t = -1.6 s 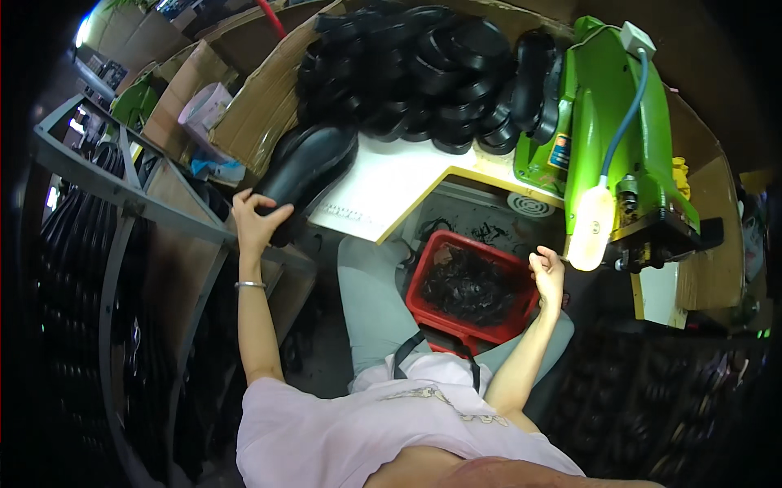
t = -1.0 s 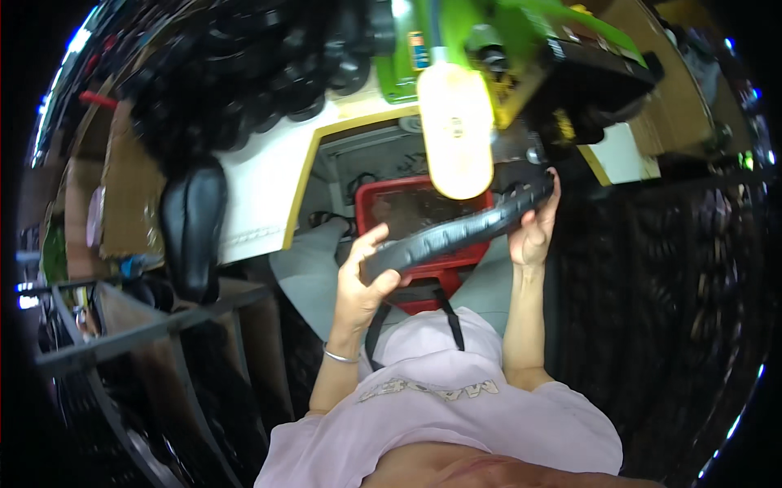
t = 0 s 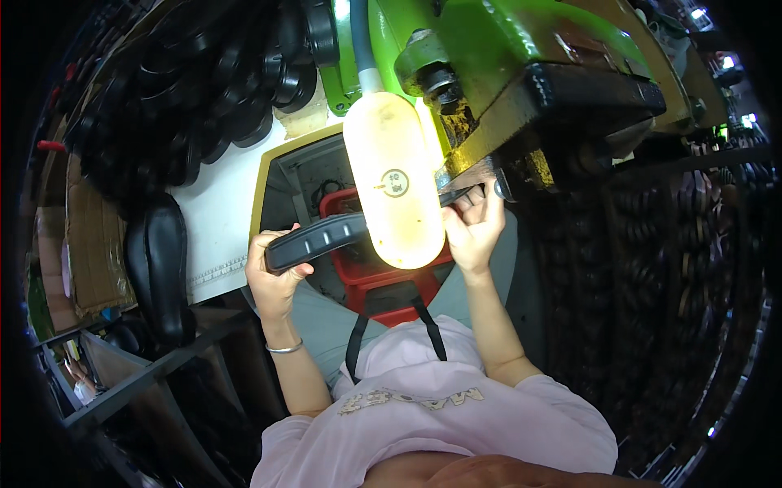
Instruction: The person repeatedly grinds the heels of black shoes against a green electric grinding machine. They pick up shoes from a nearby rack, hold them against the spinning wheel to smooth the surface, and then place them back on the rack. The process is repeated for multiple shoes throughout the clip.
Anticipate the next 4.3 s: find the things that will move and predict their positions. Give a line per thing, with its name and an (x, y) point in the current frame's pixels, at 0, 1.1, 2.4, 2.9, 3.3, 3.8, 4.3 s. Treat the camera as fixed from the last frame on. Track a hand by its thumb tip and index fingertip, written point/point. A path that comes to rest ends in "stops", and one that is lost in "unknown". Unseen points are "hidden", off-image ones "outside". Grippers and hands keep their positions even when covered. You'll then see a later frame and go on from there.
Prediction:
black shoe sole: (370, 224) (446, 215) (432, 203) (427, 209) (488, 200) (395, 220) (465, 229)
left hand: (319, 266)/(291, 243) (429, 223)/(405, 206) (386, 230)/(369, 206) (438, 224)/(409, 192) (412, 230)/(383, 197) (327, 257)/(300, 229) (375, 237)/(372, 236)
right hand: (430, 209)/(469, 169) (492, 207)/(506, 191) (419, 220)/(452, 183) (466, 205)/(473, 190) (550, 190)/(577, 182) (455, 212)/(504, 170) (510, 226)/(555, 194)

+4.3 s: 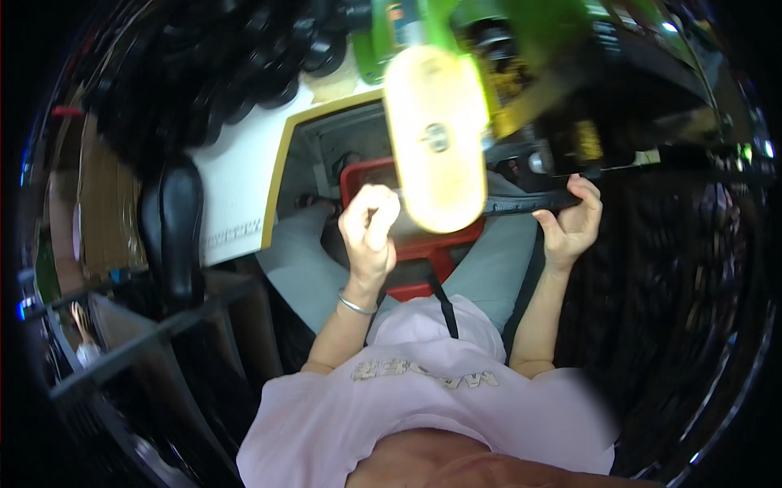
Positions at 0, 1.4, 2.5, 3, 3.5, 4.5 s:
black shoe sole: (175, 229) (363, 245) (392, 185) (402, 188) (451, 178) (488, 174)
left hand: (393, 209)/(390, 208) (337, 301)/(308, 285) (346, 220)/(323, 197) (358, 208)/(349, 192) (431, 190)/(421, 173) (406, 194)/(387, 176)
right hand: (532, 209)/(579, 181) (467, 200)/(471, 152) (470, 169)/(509, 145) (447, 180)/(469, 162) (451, 181)/(480, 152) (544, 171)/(580, 153)

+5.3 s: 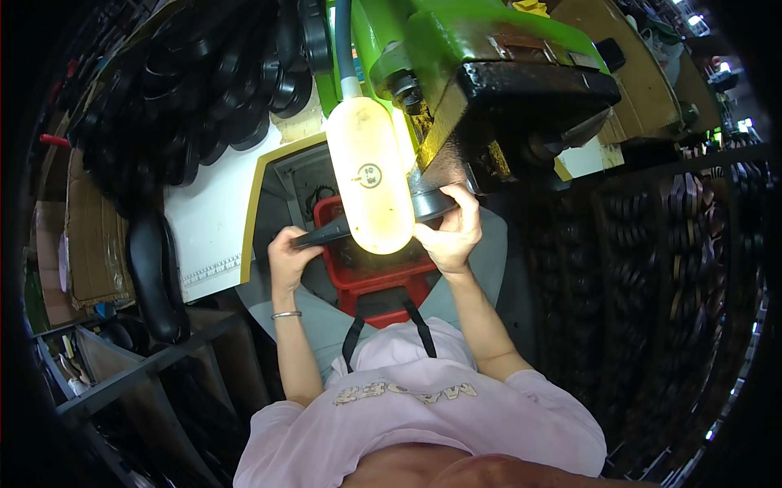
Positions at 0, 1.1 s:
black shoe sole: (379, 220) (459, 205)
left hand: (322, 248)/(309, 239) (394, 234)/(364, 199)
right hand: (404, 222)/(440, 186) (535, 193)/(557, 188)

